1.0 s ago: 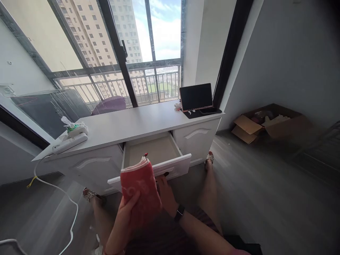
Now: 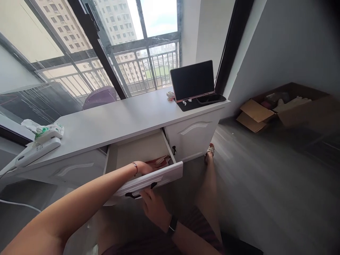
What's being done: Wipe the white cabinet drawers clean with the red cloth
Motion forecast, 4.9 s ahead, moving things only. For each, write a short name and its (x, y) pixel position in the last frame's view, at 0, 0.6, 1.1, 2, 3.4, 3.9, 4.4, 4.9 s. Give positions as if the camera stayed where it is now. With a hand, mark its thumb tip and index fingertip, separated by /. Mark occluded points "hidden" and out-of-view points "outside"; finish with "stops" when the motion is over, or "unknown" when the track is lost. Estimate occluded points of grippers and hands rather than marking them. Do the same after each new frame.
red cloth: (159, 164) (154, 140) (153, 142) (133, 167) (128, 173) (108, 180) (100, 190) (89, 204)
white drawer with black handle: (142, 185) (144, 182) (143, 184) (142, 184) (144, 184) (135, 191) (133, 192) (135, 189)
left hand: (158, 177)/(166, 169) (157, 145)/(160, 139) (154, 149)/(160, 141) (130, 181)/(140, 168) (123, 184)/(127, 181) (109, 183)/(117, 180) unknown
right hand: (145, 203)/(138, 194) (148, 190)/(144, 187) (139, 202)/(138, 195) (147, 201)/(139, 194) (145, 200)/(140, 193) (146, 205)/(140, 198) (171, 172)/(168, 164) (172, 170)/(168, 164)

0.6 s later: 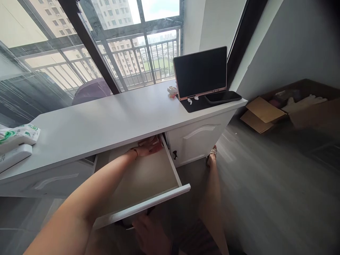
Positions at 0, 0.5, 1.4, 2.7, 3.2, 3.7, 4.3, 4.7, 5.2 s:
red cloth: (151, 145) (151, 147) (126, 181) (119, 190) (89, 211) (75, 230) outside (146, 209) (167, 205)
white drawer with black handle: (139, 205) (138, 205) (137, 207) (139, 206) (125, 229) (122, 228) (125, 226) (110, 245) (117, 238)
left hand: (156, 152)/(159, 143) (152, 156)/(159, 146) (121, 200)/(135, 180) (113, 205)/(118, 199) (89, 215)/(102, 208) unknown
right hand: (144, 217)/(139, 211) (132, 232)/(131, 220) (142, 230)/(133, 221) (140, 229)/(134, 219) (141, 252)/(132, 238) (175, 204)/(170, 188) (177, 203)/(170, 189) (188, 203)/(171, 192) (187, 202)/(172, 194)

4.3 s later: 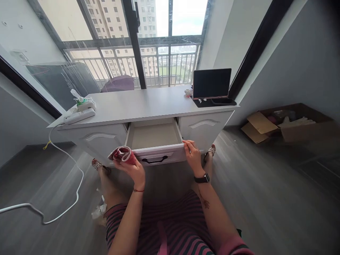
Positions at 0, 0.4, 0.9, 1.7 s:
red cloth: (122, 155) (164, 153) (174, 162) (140, 158)
left hand: (135, 156)/(120, 155) (170, 157)/(169, 151) (172, 167)/(180, 164) (141, 166)/(147, 159)
right hand: (186, 145)/(182, 142) (192, 143)/(182, 141) stops

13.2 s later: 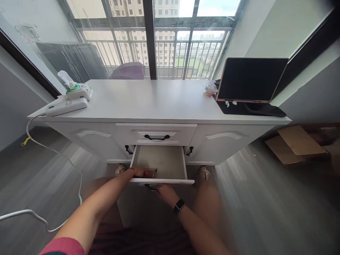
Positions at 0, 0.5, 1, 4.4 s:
red cloth: (149, 173) (156, 171) hidden (134, 185)
left hand: (143, 177)/(146, 175) (144, 173)/(152, 169) unknown
right hand: (155, 191)/(154, 189) (156, 192)/(155, 190) (198, 178)/(193, 175) (194, 172)/(189, 169)

